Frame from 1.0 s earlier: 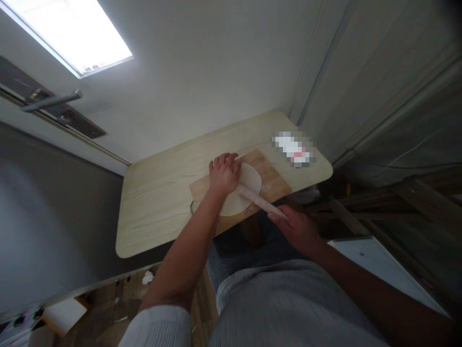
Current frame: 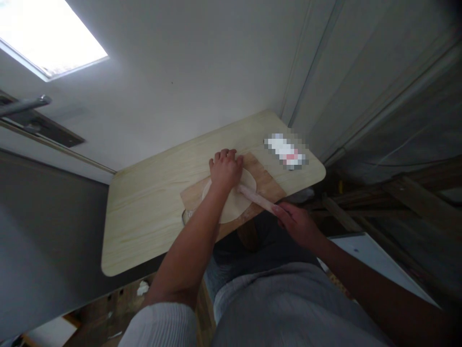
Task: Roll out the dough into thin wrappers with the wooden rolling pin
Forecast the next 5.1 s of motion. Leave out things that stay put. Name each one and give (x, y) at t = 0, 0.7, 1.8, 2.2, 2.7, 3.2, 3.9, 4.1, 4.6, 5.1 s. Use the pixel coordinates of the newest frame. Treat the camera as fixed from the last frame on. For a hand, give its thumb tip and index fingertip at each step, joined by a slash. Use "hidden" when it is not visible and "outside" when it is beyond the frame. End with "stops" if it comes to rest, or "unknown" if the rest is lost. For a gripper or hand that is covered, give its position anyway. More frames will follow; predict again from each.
wooden rolling pin: (253, 196) (250, 203) (258, 197) (258, 194) (256, 200) (260, 198) (265, 195) (266, 193) (269, 191) (270, 188)
left hand: (241, 157)/(237, 153) (231, 167)/(231, 162) (238, 155)/(237, 156) (237, 153)/(236, 154) (235, 164)/(234, 160) (245, 160)/(243, 155) (251, 154)/(248, 152) (253, 152)/(248, 150) (256, 147)/(250, 148) (258, 143)/(251, 147)
right hand: (274, 207)/(278, 222) (266, 220)/(270, 222) (276, 214)/(276, 208) (277, 210)/(274, 211) (277, 218)/(273, 216) (279, 216)/(276, 211) (282, 212)/(281, 207) (285, 209)/(282, 206) (289, 202)/(286, 201) (291, 198)/(288, 201)

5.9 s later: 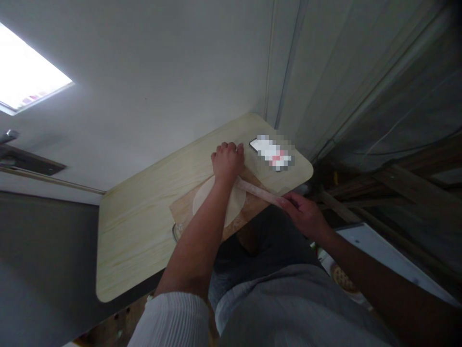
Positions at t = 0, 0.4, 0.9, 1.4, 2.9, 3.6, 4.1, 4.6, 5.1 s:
wooden rolling pin: (258, 192) (258, 194) (253, 199) (251, 199) (259, 187) (262, 183) (263, 182) (262, 184) (257, 196)
left hand: (241, 145)/(236, 151) (239, 148)/(235, 154) (230, 160)/(229, 164) (226, 170)/(223, 164) (240, 157)/(237, 158) (244, 150)/(238, 154) (246, 149)/(241, 151) (241, 155)/(238, 153) (234, 175)/(232, 166)
right hand: (280, 200)/(280, 205) (278, 203)/(279, 208) (272, 216)/(276, 215) (275, 214)/(275, 210) (283, 201)/(282, 196) (286, 193)/(283, 191) (287, 190)/(284, 191) (285, 195)/(283, 189) (282, 210)/(280, 204)

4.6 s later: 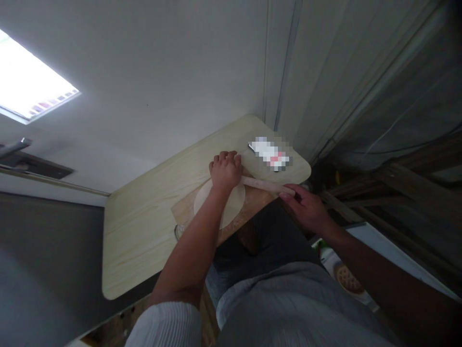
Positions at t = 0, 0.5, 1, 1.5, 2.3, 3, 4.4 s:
wooden rolling pin: (260, 184) (255, 196) (250, 215) (264, 213) (274, 202) (269, 193) (255, 206)
left hand: (239, 157)/(237, 155) (233, 176)/(230, 167) (228, 199)/(226, 188) (242, 186)/(238, 171) (257, 168)/(252, 158) (261, 155)/(255, 149) (246, 230)/(228, 205)
right hand: (282, 195)/(281, 189) (280, 210)/(278, 204) (267, 230)/(266, 224) (280, 230)/(280, 226) (294, 217)/(292, 215) (285, 210)/(287, 210) (271, 225)/(273, 226)

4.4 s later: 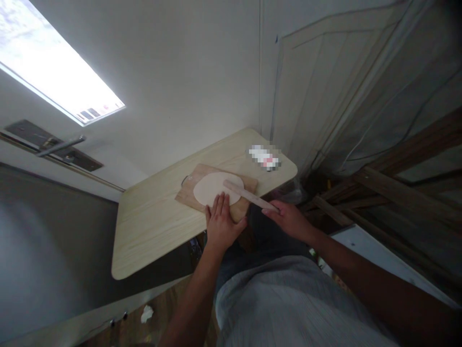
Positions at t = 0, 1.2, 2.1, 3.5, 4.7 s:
wooden rolling pin: (250, 197) (247, 203) (256, 197) (253, 204) (262, 190)
left hand: (243, 218)/(229, 195) (230, 178)/(228, 169) (241, 165)/(239, 162) (232, 178)/(232, 172) (237, 168)/(235, 172)
right hand: (264, 211)/(266, 214) (261, 216)/(262, 215) (275, 205)/(276, 207) (271, 216)/(272, 219) (282, 195)/(283, 195)

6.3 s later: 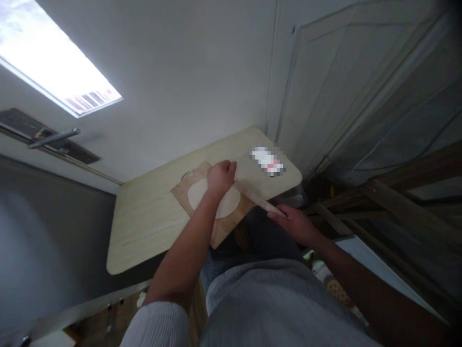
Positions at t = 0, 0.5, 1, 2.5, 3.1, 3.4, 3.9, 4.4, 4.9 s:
wooden rolling pin: (258, 200) (255, 198) (234, 205) (229, 208) (232, 201) (227, 198) (226, 196) (232, 195) (231, 190)
wooden cutting board: (212, 202) (207, 204) (199, 194) (202, 192) stops
flat round dough sheet: (214, 199) (207, 201) (202, 194) (206, 193) stops
left hand: (235, 165)/(232, 174) (234, 224)/(226, 201) (201, 231)/(209, 211) (218, 182)/(219, 175) (218, 169)/(218, 169) (200, 180)/(200, 175) (201, 178)/(202, 174) (218, 173)/(219, 169) (217, 163)/(217, 162)
right hand: (269, 214)/(272, 218) (266, 213)/(270, 218) (247, 216)/(253, 220) (241, 216)/(246, 216) (245, 207)/(252, 210) (246, 204)/(252, 209) (243, 202)/(249, 205) (245, 198)/(251, 202) (246, 191)/(253, 197)

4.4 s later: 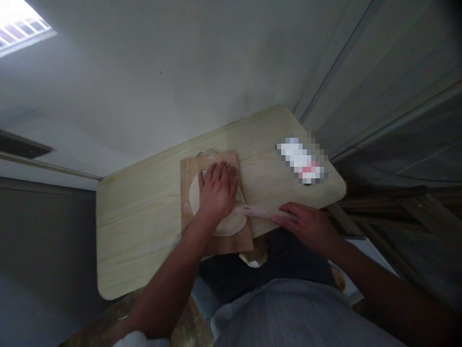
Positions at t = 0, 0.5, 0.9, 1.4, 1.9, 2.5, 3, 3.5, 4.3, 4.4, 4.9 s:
wooden rolling pin: (257, 211) (255, 203) (245, 207) (247, 205) (249, 198) (240, 206) (241, 193) (250, 199) (242, 201) (242, 202) (245, 193)
wooden cutting board: (215, 202) (215, 202) (215, 202) (215, 202) (215, 202) (215, 202) (215, 202) (221, 215) (223, 220) stops
flat round dough sheet: (218, 202) (218, 202) (218, 202) (218, 202) (218, 202) (218, 202) (218, 202) (221, 203) (227, 209) stops
left hand: (238, 180)/(236, 171) (236, 165)/(234, 160) (227, 172)/(226, 166) (234, 171)/(233, 164) (237, 158)/(235, 154) (224, 173)/(222, 163) (232, 152)/(228, 146) (207, 165)/(207, 164) (226, 185)/(223, 170) (226, 182)/(225, 167) (230, 169)/(230, 157)
right hand: (275, 218)/(279, 219) (276, 208)/(281, 211) (262, 217)/(274, 223) (267, 216)/(269, 214) (268, 207)/(275, 212) (254, 217)/(265, 218) (259, 199)/(268, 204) (271, 214)/(280, 217) (256, 211)/(263, 205) (258, 208)/(265, 203) (261, 196)/(267, 195)

